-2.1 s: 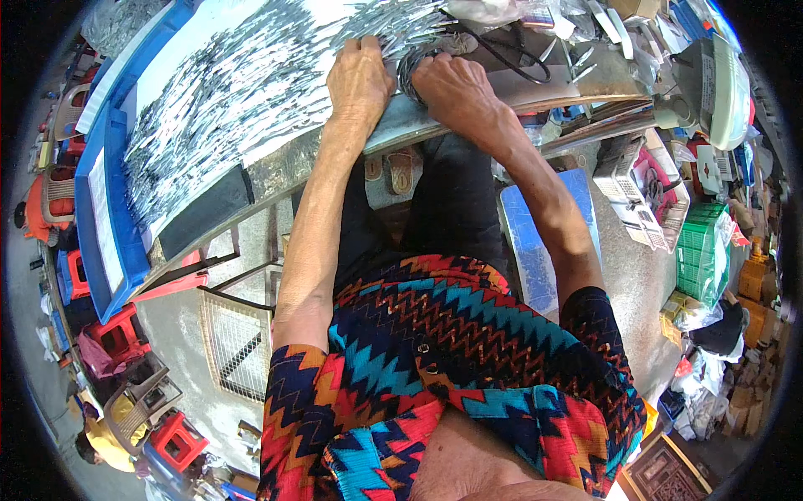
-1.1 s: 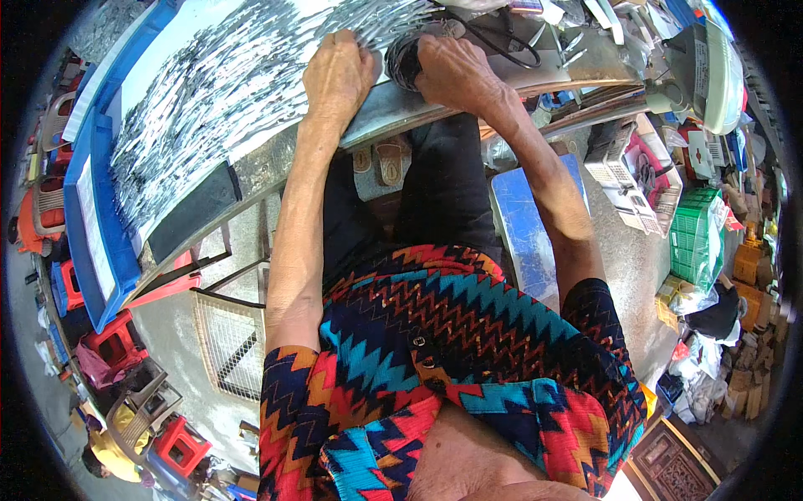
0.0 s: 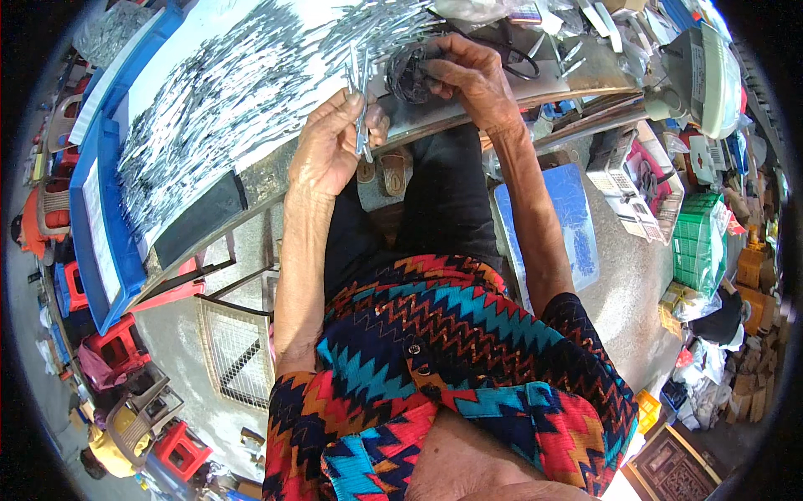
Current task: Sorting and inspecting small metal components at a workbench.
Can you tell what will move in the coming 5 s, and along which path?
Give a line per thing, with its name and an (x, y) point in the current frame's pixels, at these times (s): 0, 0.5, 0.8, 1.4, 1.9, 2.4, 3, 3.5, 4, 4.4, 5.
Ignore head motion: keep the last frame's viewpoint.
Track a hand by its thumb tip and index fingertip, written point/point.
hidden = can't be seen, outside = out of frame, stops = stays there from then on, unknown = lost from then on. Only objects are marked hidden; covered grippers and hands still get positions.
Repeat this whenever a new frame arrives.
bunch of thin silver metal strips: (360, 100) (339, 106) (335, 109) (339, 113) (354, 126) (357, 133) (344, 126) (370, 126) (353, 132) (349, 133) (350, 138)
left hand: (358, 98)/(369, 99) (344, 112)/(347, 112) (339, 112)/(348, 113) (337, 119)/(354, 118) (351, 135)/(366, 139) (363, 133)/(372, 132) (352, 129)/(360, 132) (372, 131)/(384, 134) (349, 132)/(366, 137) (344, 131)/(362, 135) (340, 139)/(364, 140)
right hand: (430, 63)/(424, 59) (381, 71)/(373, 70) (381, 54)/(371, 55) (376, 60)/(368, 60) (391, 90)/(384, 90) (448, 72)/(447, 67) (423, 77)/(440, 73) (434, 68)/(437, 61) (376, 84)/(371, 71) (366, 68)/(358, 66) (362, 74)/(353, 75)

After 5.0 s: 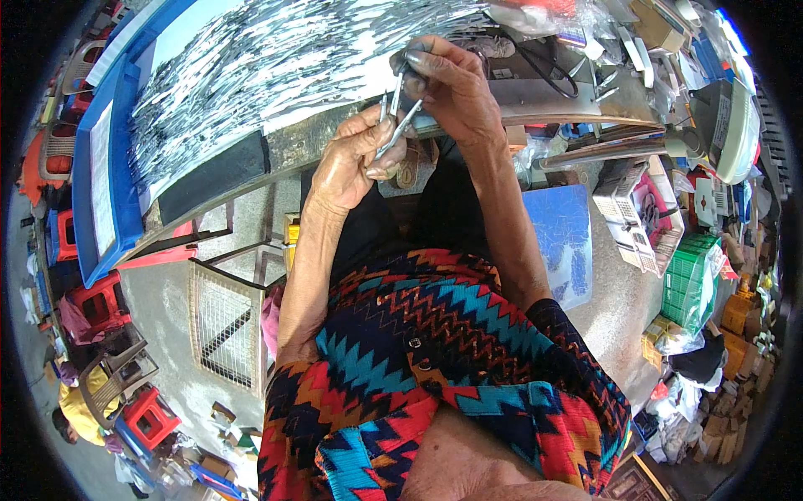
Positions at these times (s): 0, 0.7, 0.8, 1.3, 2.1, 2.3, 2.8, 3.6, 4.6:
left hand: (385, 117)/(407, 122) (389, 128)/(407, 138) (391, 131)/(409, 142) (401, 124)/(420, 124) (266, 38)/(280, 12) (266, 48)/(281, 19) (398, 30)/(398, 14) (390, 37)/(399, 17) (425, 72)/(415, 56)
right hand: (421, 57)/(411, 55) (420, 69)/(413, 71) (421, 74)/(415, 78) (421, 76)/(413, 76) (476, 53)/(470, 51) (483, 59)/(481, 53) (468, 70)/(468, 61) (469, 71)/(468, 59) (462, 51)/(468, 36)

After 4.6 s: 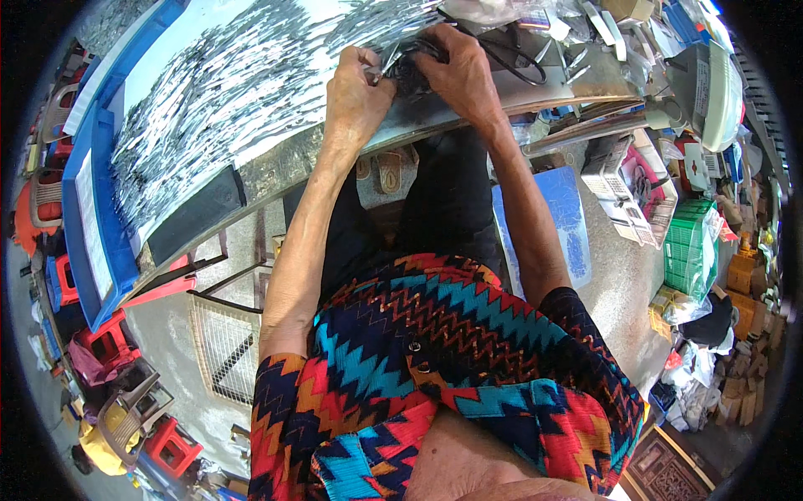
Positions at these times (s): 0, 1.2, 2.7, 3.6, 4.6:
few thin silver metal strips: (386, 63) (390, 58) (392, 49) (401, 44) (388, 65)
left hand: (386, 81)/(374, 67) (397, 70)/(382, 51) (390, 47)/(378, 45) (402, 49)/(391, 51) (378, 67)/(365, 41)
right hand: (420, 55)/(425, 38) (429, 54)/(423, 29) (432, 63)/(434, 36) (446, 77)/(439, 48) (443, 67)/(456, 67)

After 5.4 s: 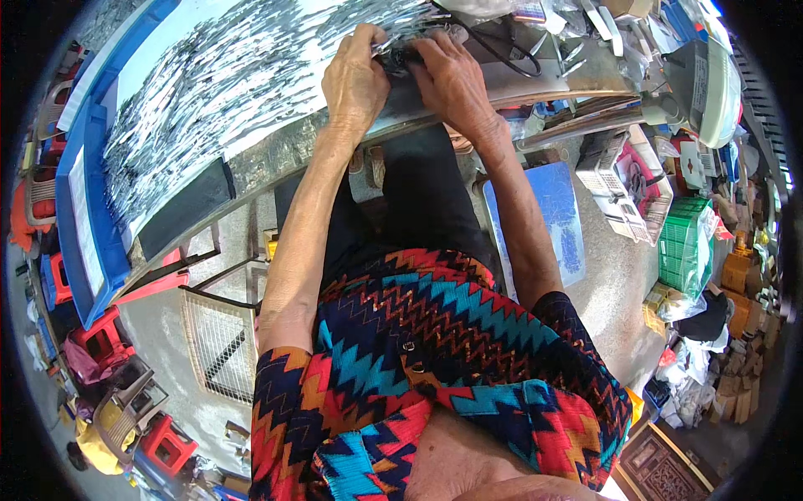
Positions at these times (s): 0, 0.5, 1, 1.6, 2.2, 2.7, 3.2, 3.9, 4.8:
few thin silver metal strips: (381, 53) (380, 52) (389, 50) (363, 57) (368, 77) (347, 82) (288, 86) (291, 94) (296, 95)
left hand: (371, 64)/(383, 38) (376, 60)/(383, 40) (378, 57)/(383, 38) (362, 61)/(368, 52) (363, 54)/(381, 50) (339, 63)/(357, 55) (275, 81)/(288, 72) (277, 95)/(288, 87) (293, 105)/(291, 93)
right hand: (419, 65)/(415, 44) (407, 63)/(400, 47) (405, 51)/(401, 39) (424, 40)/(418, 36) (409, 59)/(404, 57) (384, 82)/(375, 63) (339, 77)/(326, 65) (334, 61)/(319, 68) (327, 64)/(315, 66)

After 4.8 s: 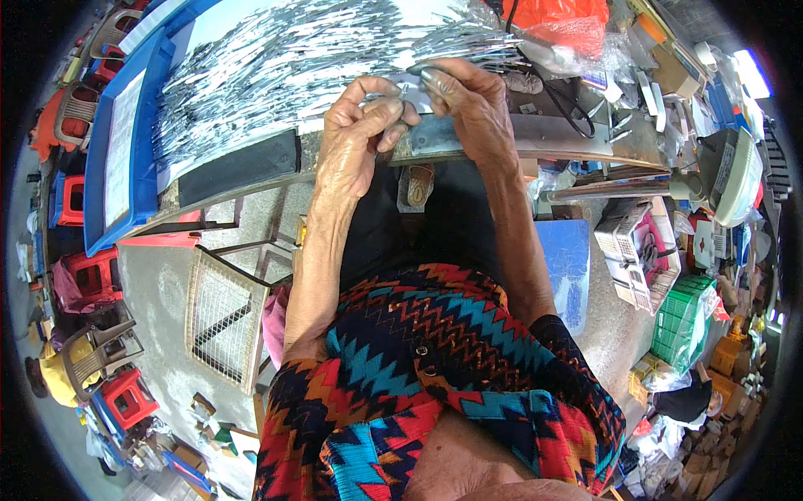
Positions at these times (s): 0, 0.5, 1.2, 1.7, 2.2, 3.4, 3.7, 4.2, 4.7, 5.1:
few thin silver metal strips: (399, 95) (414, 97) (428, 104) (446, 111) (452, 106) (462, 112) (514, 151) (454, 106) (346, 24) hidden
left hand: (397, 103)/(396, 92) (410, 105)/(410, 96) (421, 111)/(423, 104) (437, 122)/(433, 116) (443, 117)/(436, 112) (464, 115)/(457, 104) (510, 155)/(504, 144) (445, 114)/(450, 101) (337, 30)/(347, 19) (380, 120)/(390, 111)
right hand: (435, 78)/(422, 76) (437, 76)/(422, 80) (446, 86)/(432, 91) (460, 104)/(454, 106) (465, 101)/(460, 101) (509, 98)/(509, 96) (538, 123)/(533, 122) (537, 133)/(533, 131) (528, 142)/(521, 144) (531, 156)/(524, 156)

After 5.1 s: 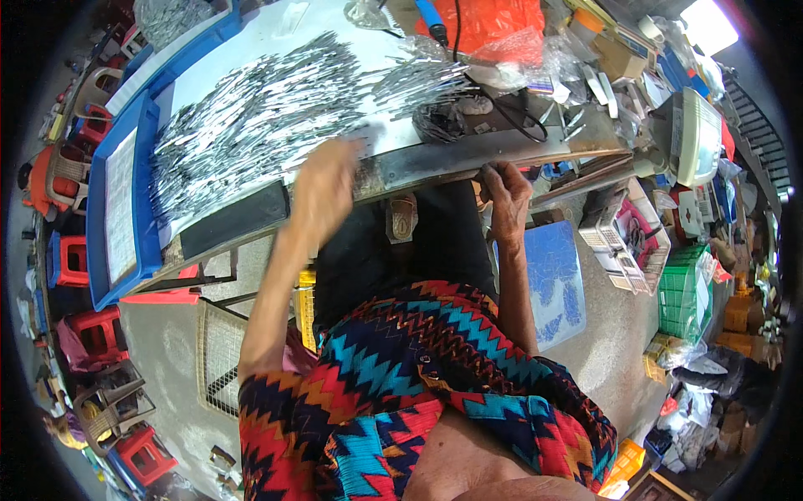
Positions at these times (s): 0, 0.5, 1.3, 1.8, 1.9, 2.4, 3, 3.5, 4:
left hand: (348, 165)/(356, 156) (425, 387)/(441, 364) (415, 373)/(425, 357) (403, 363)/(413, 347) (420, 357)/(428, 339) (389, 351)/(396, 341) (385, 111)/(384, 102) (389, 118)/(386, 100) (415, 155)/(418, 155)
right hand: (489, 170)/(483, 172) (482, 170)/(478, 171) (443, 129)/(440, 114) (438, 126)/(440, 115) (436, 125)/(438, 115) (445, 116)/(450, 109) (454, 120)/(456, 106) (452, 120)/(444, 111) (453, 114)/(441, 117)

